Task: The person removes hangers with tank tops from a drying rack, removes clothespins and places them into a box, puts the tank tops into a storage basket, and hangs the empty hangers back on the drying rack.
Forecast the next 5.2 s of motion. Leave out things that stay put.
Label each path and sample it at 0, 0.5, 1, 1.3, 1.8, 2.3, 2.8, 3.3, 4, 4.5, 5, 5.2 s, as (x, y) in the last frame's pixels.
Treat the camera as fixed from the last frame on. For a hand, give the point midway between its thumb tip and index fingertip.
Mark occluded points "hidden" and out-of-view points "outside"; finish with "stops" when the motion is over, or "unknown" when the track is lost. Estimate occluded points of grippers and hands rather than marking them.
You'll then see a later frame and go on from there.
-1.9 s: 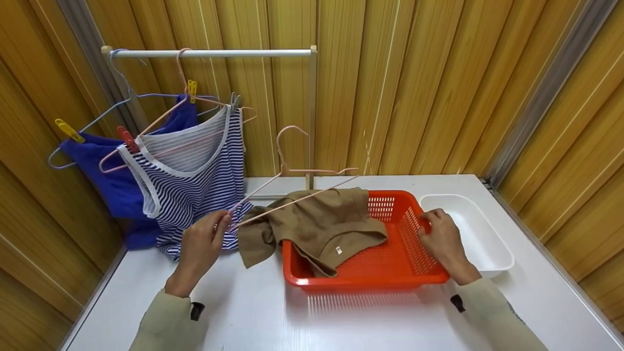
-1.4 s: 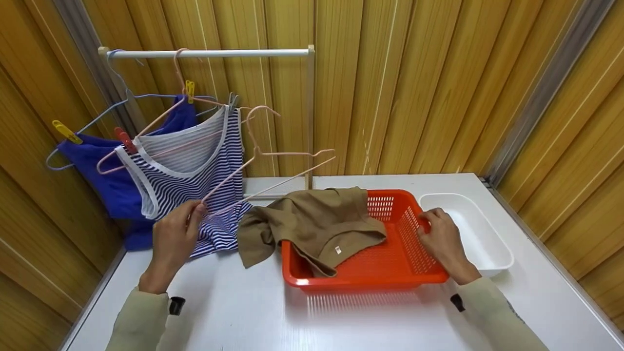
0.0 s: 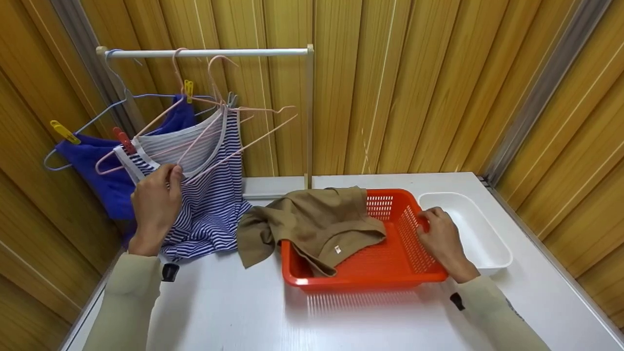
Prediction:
pink wire hanger: (230, 129) (240, 115) (257, 109) (262, 108) (269, 118) stops
left hand: (183, 171) (198, 154) (218, 142) (225, 140) (234, 146) (225, 147) (268, 193) (280, 219) (289, 207) (321, 234) (294, 217) (281, 223)

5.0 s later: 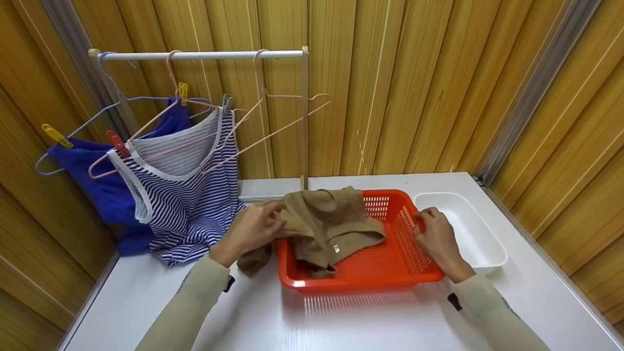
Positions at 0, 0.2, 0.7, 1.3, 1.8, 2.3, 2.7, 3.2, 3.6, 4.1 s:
left hand: (291, 219) (277, 225) (263, 235) (289, 205) (314, 238) (280, 225) (272, 229) (291, 200) (317, 229) (284, 217)

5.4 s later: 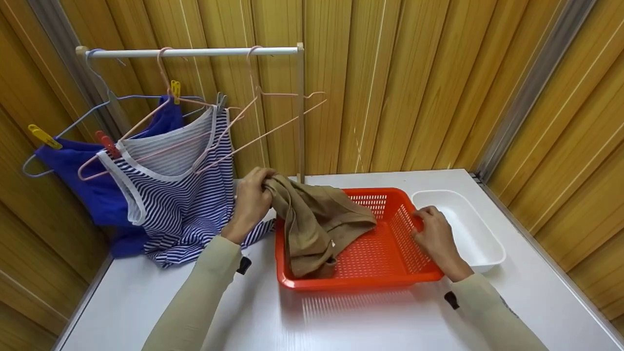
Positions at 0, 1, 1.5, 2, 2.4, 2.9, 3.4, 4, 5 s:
brown tank top: (315, 220) (339, 246) stops
pink wire hanger: (165, 124) (165, 124) (165, 124) (165, 124) (165, 124) (165, 124) (165, 124) (176, 126) (179, 125)
red clothespin: (107, 144) (107, 144) (107, 144) (107, 144) (107, 144) (107, 144) (109, 145) (121, 147) (126, 150)
left hand: (277, 181) (335, 239) (285, 204) (219, 173) (167, 155) (116, 145) (112, 153) (136, 156) (149, 159)

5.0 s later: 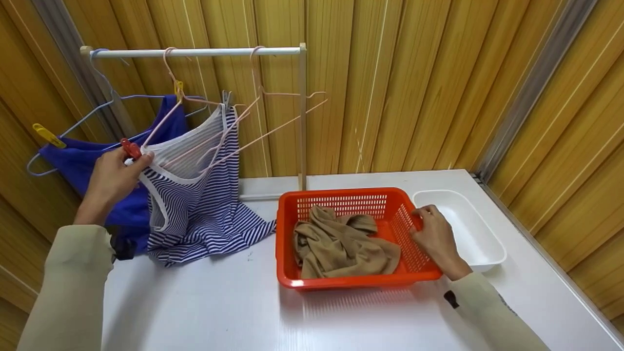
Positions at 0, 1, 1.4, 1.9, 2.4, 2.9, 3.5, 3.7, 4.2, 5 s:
pink wire hanger: (182, 125) (182, 121) (188, 138) (193, 155) (196, 173) (193, 187) (195, 200) (201, 199) (217, 194) (240, 183)
blue and white striped tank top: (198, 191) (206, 190) (208, 196) (211, 205) (214, 212) (214, 218) (218, 226) (220, 226) (227, 221) (240, 215)
gray clothespin: (226, 98) (226, 89) (227, 103) (229, 120) (232, 141) (230, 154) (237, 167) (244, 166) (258, 159) (286, 149)
red clothespin: (131, 149) (131, 158) (138, 174) (144, 193) (146, 211) (142, 227) (142, 244) (146, 242) (159, 236) (178, 228)
left hand: (153, 159) (152, 170) (158, 184) (164, 202) (165, 219) (160, 236) (162, 251) (168, 248) (180, 242) (199, 234)

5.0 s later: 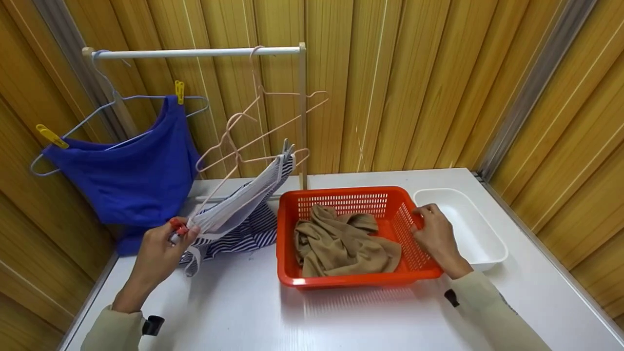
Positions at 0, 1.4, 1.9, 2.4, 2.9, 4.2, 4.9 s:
pink wire hanger: (241, 182) (310, 150) (330, 143) (347, 137) (353, 166) (355, 202) (359, 202)
blue and white striped tank top: (240, 213) (295, 182) (311, 176) (328, 168) (330, 197) (323, 210) (322, 210)
gray clothespin: (287, 148) (359, 122) (382, 117) (403, 108) (407, 142) (398, 191) (402, 191)
red clothespin: (179, 227) (247, 180) (262, 172) (271, 171) (281, 197) (293, 228) (296, 228)
left hand: (200, 233) (265, 189) (281, 182) (291, 180) (299, 206) (308, 238) (306, 242)

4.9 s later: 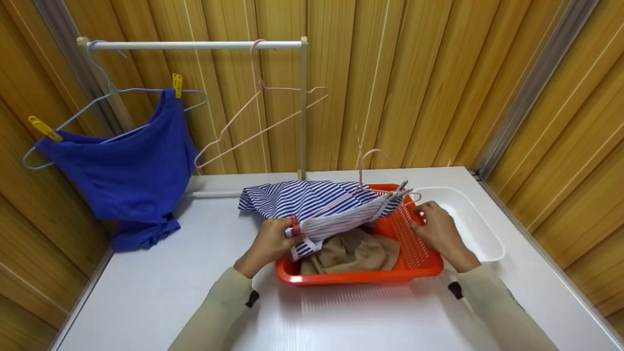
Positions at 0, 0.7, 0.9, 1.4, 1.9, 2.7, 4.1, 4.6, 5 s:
blue and white striped tank top: (322, 208) (322, 208) (321, 208) (321, 208) (321, 207) (320, 207) (319, 208) (300, 205) (295, 197)
gray clothespin: (402, 189) (402, 188) (402, 189) (406, 190) (426, 184) (454, 235) hidden (455, 235) (455, 235)
right hand: (419, 219) (414, 190) (410, 191) (411, 195) (433, 186) (455, 236) (375, 207) (318, 216) (300, 222)

